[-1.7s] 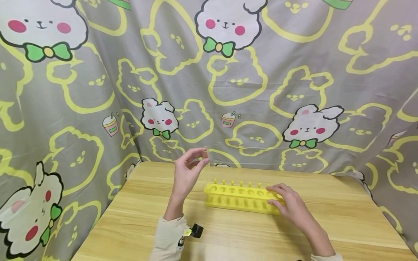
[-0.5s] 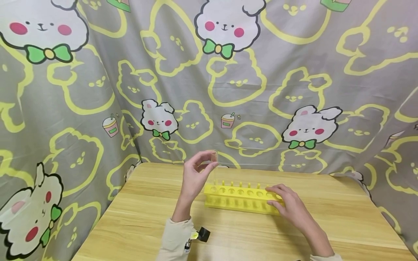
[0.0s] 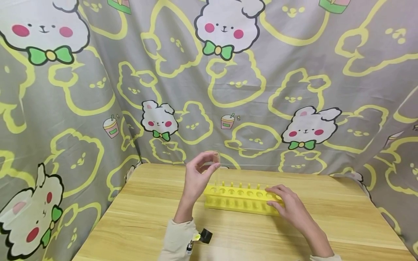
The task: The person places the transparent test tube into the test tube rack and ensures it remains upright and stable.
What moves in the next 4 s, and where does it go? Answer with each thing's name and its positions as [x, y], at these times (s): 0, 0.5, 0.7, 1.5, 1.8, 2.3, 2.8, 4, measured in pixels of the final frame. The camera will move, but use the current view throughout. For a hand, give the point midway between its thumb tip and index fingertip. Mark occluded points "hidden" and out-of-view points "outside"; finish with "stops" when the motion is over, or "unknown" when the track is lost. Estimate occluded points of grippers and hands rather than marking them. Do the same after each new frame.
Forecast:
transparent test tube: [216, 172] [219, 173] [220, 173] [224, 173] [225, 174] [229, 174] [231, 173] [236, 172]
left hand: [219, 160] [222, 160] [223, 160] [227, 161] [228, 162] [232, 162] [235, 161] [240, 160]

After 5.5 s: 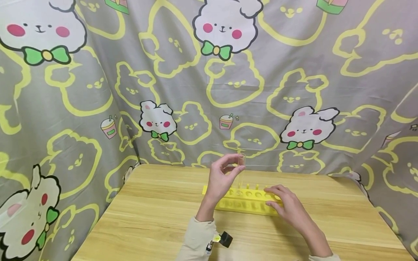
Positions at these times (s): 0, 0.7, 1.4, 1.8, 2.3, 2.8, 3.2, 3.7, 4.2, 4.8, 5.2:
transparent test tube: [240, 173] [241, 175] [241, 177] [241, 177] [241, 179] [241, 179] stops
left hand: [245, 162] [247, 164] [246, 166] [246, 167] [246, 168] [245, 169] stops

